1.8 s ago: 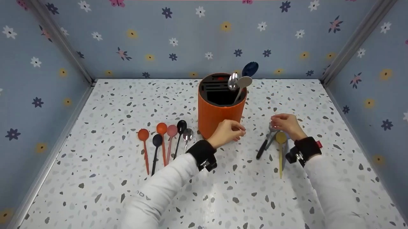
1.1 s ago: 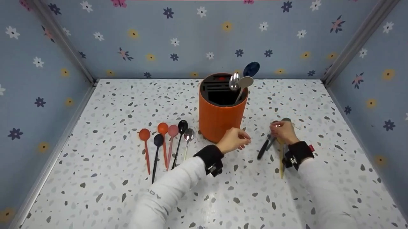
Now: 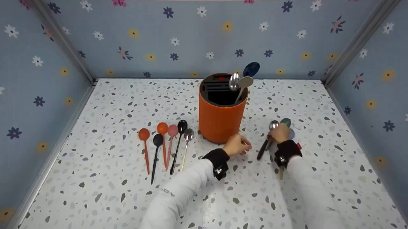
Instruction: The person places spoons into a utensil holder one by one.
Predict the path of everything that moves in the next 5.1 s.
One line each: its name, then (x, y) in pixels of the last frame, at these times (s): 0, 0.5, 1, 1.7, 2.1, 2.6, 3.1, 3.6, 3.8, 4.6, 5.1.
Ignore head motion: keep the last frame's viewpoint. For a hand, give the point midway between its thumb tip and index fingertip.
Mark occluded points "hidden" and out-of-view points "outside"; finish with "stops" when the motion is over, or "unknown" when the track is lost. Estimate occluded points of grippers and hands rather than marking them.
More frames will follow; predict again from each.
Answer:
steel spoon with dark brown handle: (266, 141) (265, 141) (265, 140) (257, 142) (254, 141) (254, 137) (254, 132) (254, 128) (252, 127) (250, 118) (249, 106)
left hand: (246, 145) (247, 148) (247, 150) (248, 150) (246, 150) (245, 148) (244, 144) (244, 140) (242, 139) (239, 132) (238, 121)
right hand: (267, 130) (264, 130) (261, 130) (252, 132) (250, 132) (251, 127) (251, 121) (251, 116) (250, 115) (248, 106) (248, 93)

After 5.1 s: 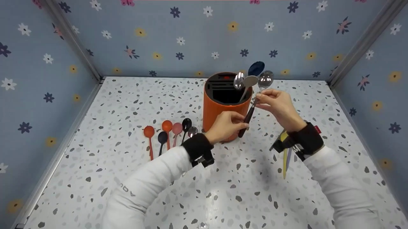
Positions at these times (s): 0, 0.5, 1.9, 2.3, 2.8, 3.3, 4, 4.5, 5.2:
steel spoon with dark brown handle: (254, 104) (258, 86) (257, 74) (252, 84) (248, 90) stops
left hand: (242, 119) (244, 103) (239, 89) (235, 87) (229, 98) (236, 114) (234, 124) (237, 132) (250, 144)
right hand: (253, 92) (258, 74) (255, 66) (251, 76) (258, 87) (264, 96) (274, 110) (277, 120) (281, 135)

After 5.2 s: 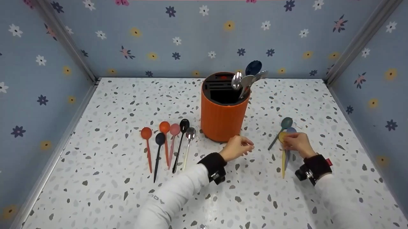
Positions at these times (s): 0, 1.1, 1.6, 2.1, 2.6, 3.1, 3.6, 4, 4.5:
yellow plastic spoon: (284, 154) (281, 154) (272, 152) (263, 149) (257, 146) (253, 144) (252, 140) (253, 136) (254, 130)
left hand: (249, 144) (255, 156) (254, 158) (252, 157) (250, 154) (247, 154) (245, 151) (245, 148) (245, 143)
right hand: (279, 134) (275, 143) (266, 141) (258, 137) (254, 134) (251, 132) (250, 128) (251, 124) (252, 117)

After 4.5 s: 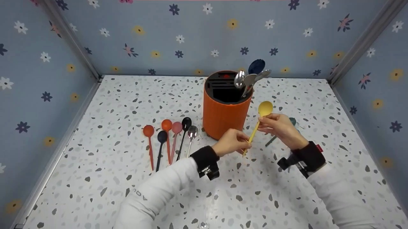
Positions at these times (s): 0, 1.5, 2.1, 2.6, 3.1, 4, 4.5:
yellow plastic spoon: (256, 129) (260, 89) (259, 76) (257, 74) (251, 81) (248, 88) (248, 88)
left hand: (247, 142) (246, 107) (244, 92) (242, 88) (240, 90) (230, 101) (231, 113)
right hand: (254, 116) (260, 78) (259, 65) (256, 64) (249, 71) (262, 100) (270, 109)

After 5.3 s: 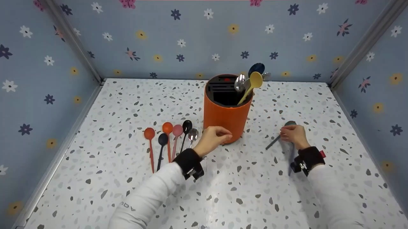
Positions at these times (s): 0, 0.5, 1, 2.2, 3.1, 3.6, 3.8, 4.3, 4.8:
gray-green plastic spoon: (280, 135) (280, 135) (280, 135) (267, 135) (256, 139) (252, 138) (253, 137) (254, 133) (253, 128)
left hand: (227, 132) (228, 136) (228, 138) (233, 144) (242, 150) (241, 152) (241, 151) (241, 149) (239, 145)
right hand: (277, 126) (278, 130) (275, 131) (261, 131) (251, 135) (247, 136) (248, 135) (249, 131) unknown

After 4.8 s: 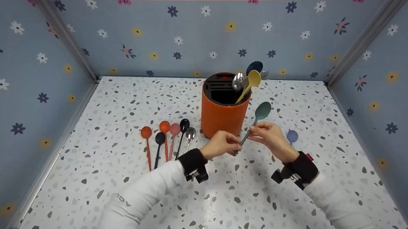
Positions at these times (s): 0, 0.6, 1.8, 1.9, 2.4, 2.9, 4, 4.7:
gray-green plastic spoon: (252, 127) (250, 120) (253, 85) (253, 83) (253, 77) (247, 83) (246, 88) (246, 88)
left hand: (237, 144) (234, 136) (236, 104) (237, 101) (235, 92) (230, 91) (188, 92) (185, 113)

